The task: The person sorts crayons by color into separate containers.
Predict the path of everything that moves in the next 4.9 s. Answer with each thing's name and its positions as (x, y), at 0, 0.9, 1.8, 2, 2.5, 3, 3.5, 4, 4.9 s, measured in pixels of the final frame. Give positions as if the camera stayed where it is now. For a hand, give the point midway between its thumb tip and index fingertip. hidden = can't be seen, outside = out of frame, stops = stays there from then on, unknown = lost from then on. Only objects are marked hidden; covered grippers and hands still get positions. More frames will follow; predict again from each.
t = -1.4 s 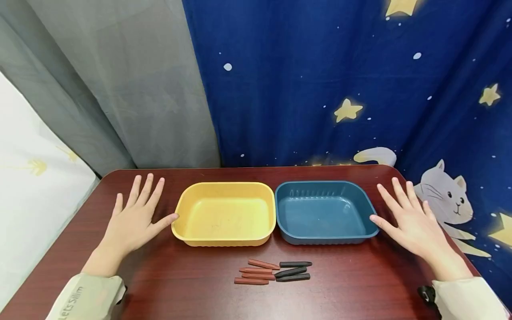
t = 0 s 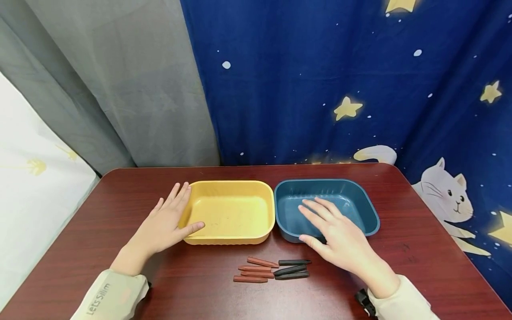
red-brown crayon: (262, 262) (262, 262) (260, 266) (260, 267) (259, 266) (255, 264) (248, 236) (238, 224) hidden
right hand: (295, 223) (255, 262) (255, 270) (257, 270) (255, 271) (249, 267) (239, 238) (231, 227) (229, 222)

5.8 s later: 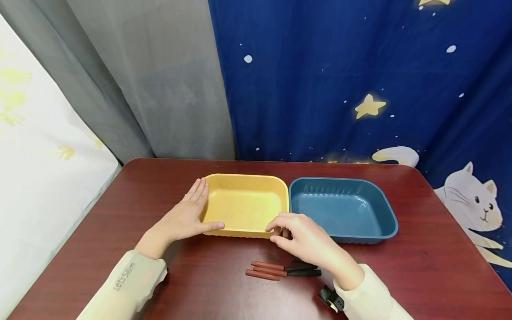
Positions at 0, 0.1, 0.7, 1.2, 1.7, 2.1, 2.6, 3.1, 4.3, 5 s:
red-brown crayon: (267, 265) (267, 265) (267, 265) (263, 267) (260, 269) (259, 267) (259, 261) (259, 242) (247, 215) (248, 214)
right hand: (264, 238) (265, 244) (259, 268) (259, 270) (256, 270) (252, 269) (251, 262) (252, 243) (241, 217) (241, 217)

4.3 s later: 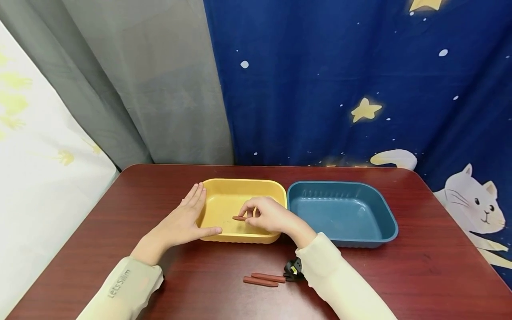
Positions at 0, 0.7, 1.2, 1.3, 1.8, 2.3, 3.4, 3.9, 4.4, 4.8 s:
right hand: (239, 221) (240, 221) (241, 219) (241, 219) (249, 215) (263, 211) (267, 255) (259, 275) (258, 280) (258, 280)

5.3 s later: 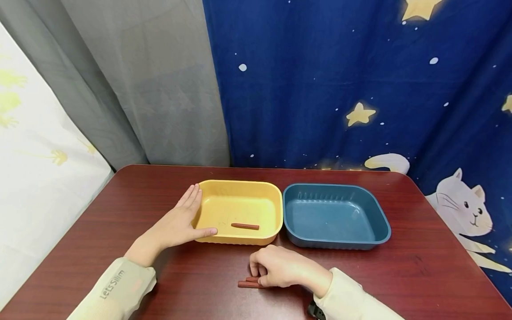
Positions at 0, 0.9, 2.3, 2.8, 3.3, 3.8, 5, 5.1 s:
red-brown crayon: (258, 279) (254, 274) (255, 246) (251, 231) (250, 223) (247, 216) stops
right hand: (255, 281) (249, 276) (250, 247) (245, 234) (245, 226) (241, 218) stops

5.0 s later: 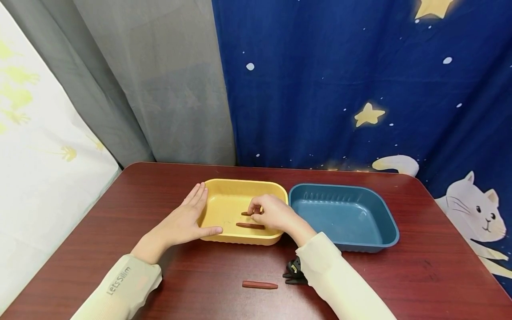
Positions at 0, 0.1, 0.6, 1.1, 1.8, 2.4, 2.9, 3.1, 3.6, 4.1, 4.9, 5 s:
red-brown crayon: (260, 284) (260, 284) (260, 284) (260, 284) (260, 284) (260, 284) (258, 285) (258, 285) (257, 286) (256, 282) (253, 270) (253, 269)
right hand: (246, 218) (248, 219) (253, 222) (259, 235) (254, 266) (250, 286) (254, 289) (255, 287) (255, 289) (253, 284) (250, 274) (250, 271)

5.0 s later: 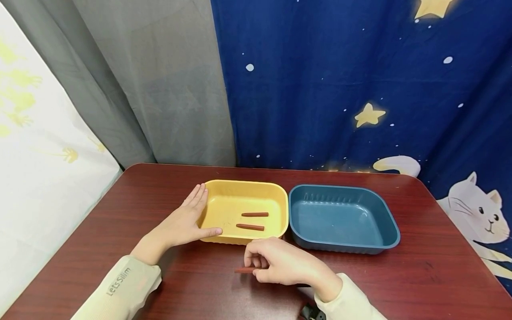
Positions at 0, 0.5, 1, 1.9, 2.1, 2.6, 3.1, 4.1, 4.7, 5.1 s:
red-brown crayon: (252, 270) (253, 255) (254, 231) (252, 217) stops
right hand: (249, 272) (249, 256) (250, 234) (249, 218) (247, 219) (246, 219) (258, 216) (368, 209) (368, 218) (367, 219)

